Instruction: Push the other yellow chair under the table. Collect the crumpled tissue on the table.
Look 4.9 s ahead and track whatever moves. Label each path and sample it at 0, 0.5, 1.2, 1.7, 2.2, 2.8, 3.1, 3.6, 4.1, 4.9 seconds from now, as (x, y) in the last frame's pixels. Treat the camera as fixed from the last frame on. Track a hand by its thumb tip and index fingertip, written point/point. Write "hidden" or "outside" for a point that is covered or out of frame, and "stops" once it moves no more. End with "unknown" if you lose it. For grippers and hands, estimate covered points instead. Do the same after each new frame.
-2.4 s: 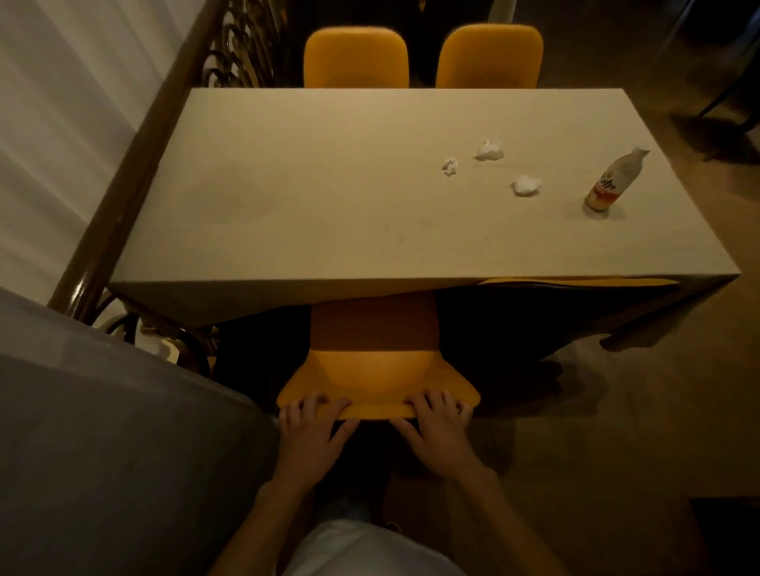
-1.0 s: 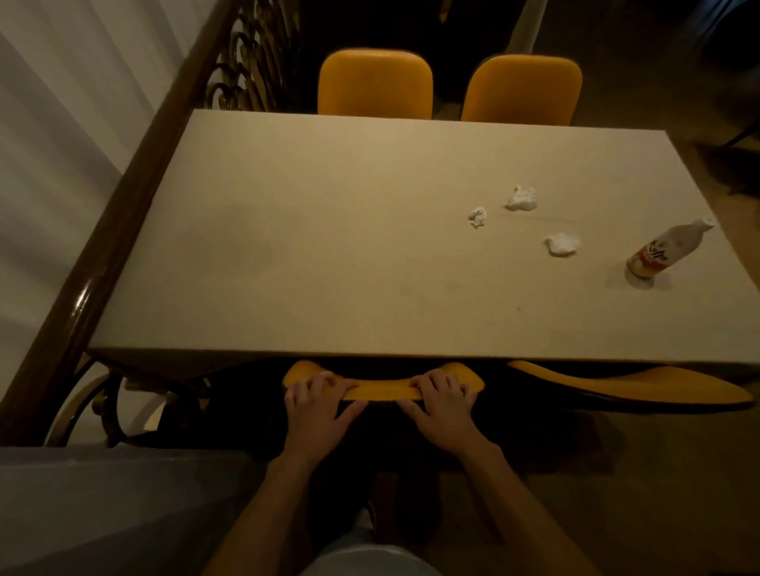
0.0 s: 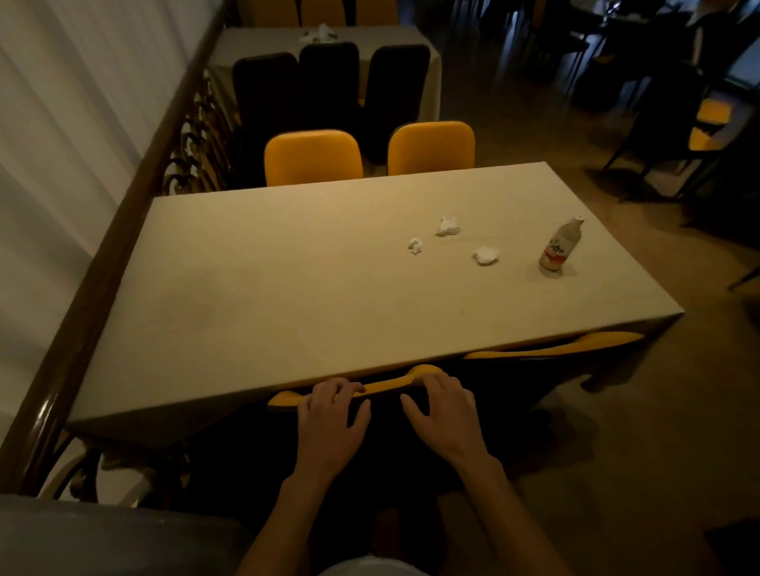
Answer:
left hand: (365, 403)/(361, 393) (465, 421)/(457, 402) (729, 466)/(700, 440) outside/(754, 411) outside/(742, 304) (732, 255)/(721, 252) (733, 222)/(717, 225) (690, 200)/(679, 203) (630, 185)/(620, 187) (568, 189)/(559, 194)
right hand: (403, 394)/(413, 384) (505, 425)/(516, 407) outside outside outside outside outside/(754, 216) (718, 187)/(695, 186) (646, 172)/(629, 174) (560, 165)/(549, 169)

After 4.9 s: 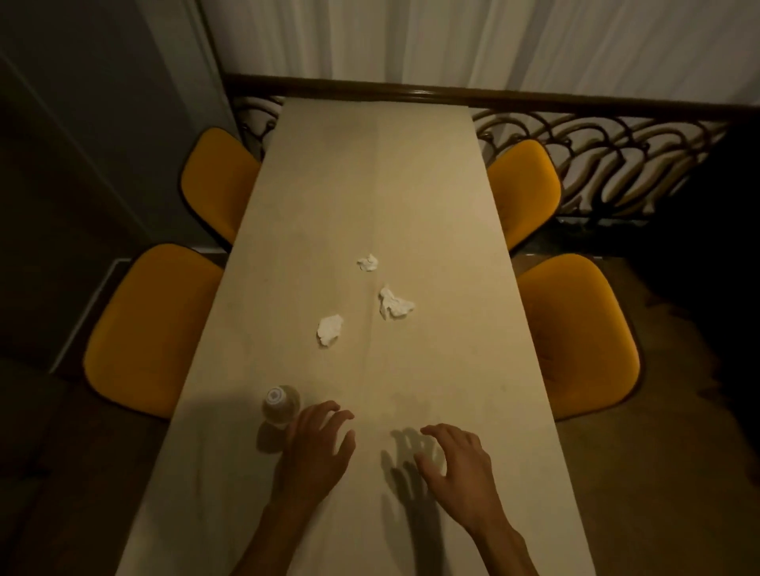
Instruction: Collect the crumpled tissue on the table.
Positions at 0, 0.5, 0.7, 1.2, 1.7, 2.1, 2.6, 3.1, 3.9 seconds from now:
crumpled white tissue: (329, 329) (329, 329) (329, 329) (329, 329) (320, 332) (393, 283) hidden hidden hidden
crumpled white tissue: (395, 304) (395, 304) (395, 304) (395, 304) (395, 304) (395, 304) (382, 302) (387, 285) hidden
left hand: (350, 433)/(352, 421) (357, 374)/(355, 363) (359, 366)/(353, 354) (357, 373)/(353, 354) (355, 370)/(349, 363) (355, 369)/(349, 348) (355, 371)/(350, 351) stops
right hand: (419, 452)/(419, 431) (412, 384)/(410, 371) (400, 365)/(397, 352) (344, 326)/(341, 317) (326, 337)/(322, 341) (398, 284)/(389, 282) (376, 305)/(376, 294) (395, 288)/(382, 279) (359, 271)/(359, 268)

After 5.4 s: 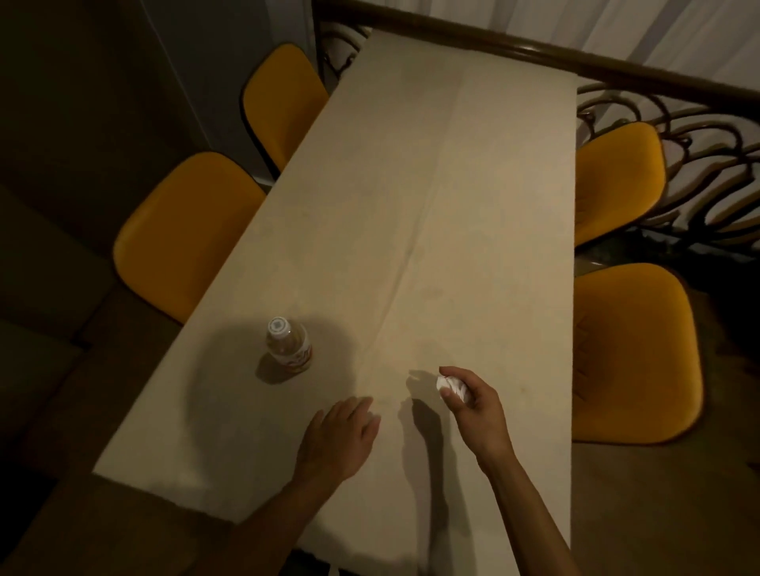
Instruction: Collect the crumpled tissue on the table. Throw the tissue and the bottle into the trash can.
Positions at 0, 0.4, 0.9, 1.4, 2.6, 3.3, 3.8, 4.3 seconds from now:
plastic drink bottle: (287, 343) (287, 343) (287, 343) (287, 343) (287, 343) (287, 343) (292, 340) (295, 311)
small crumpled white tissue: (452, 387) (501, 404) (550, 437) (501, 461) (220, 363) (177, 353) (164, 381) (173, 349)
left hand: (375, 418)/(367, 400) (393, 423)/(391, 383) (412, 453)/(406, 388) (360, 450)/(348, 390) (234, 405)/(237, 347) (188, 369)/(185, 334) (175, 391)/(171, 364) (184, 363)/(180, 329)
right hand: (443, 389)/(439, 374) (495, 404)/(491, 383) (541, 439)/(545, 403) (493, 460)/(490, 428) (207, 367)/(224, 323) (273, 344)/(310, 304) (255, 352)/(283, 312) (259, 324)/(279, 288)

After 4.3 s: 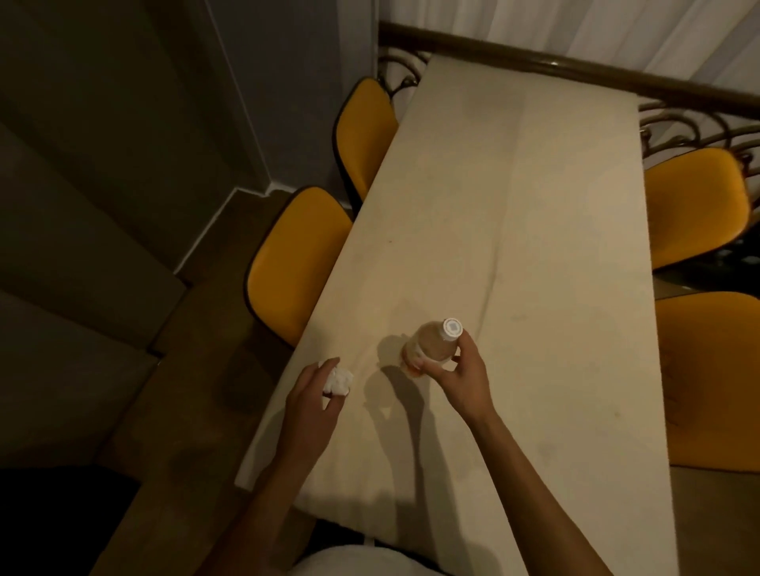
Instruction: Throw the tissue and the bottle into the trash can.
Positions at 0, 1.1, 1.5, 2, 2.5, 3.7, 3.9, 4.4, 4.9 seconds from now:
plastic drink bottle: (431, 346) (475, 404) (455, 563) outside outside outside outside outside outside
small crumpled white tissue: (337, 381) (318, 428) (264, 537) outside outside outside outside outside outside
left hand: (343, 393)/(337, 362) (359, 384)/(372, 348) (355, 460)/(382, 436) outside outside outside outside outside outside
right hand: (415, 361)/(432, 329) (447, 413)/(507, 373) (417, 551)/(507, 550) outside outside outside outside outside outside

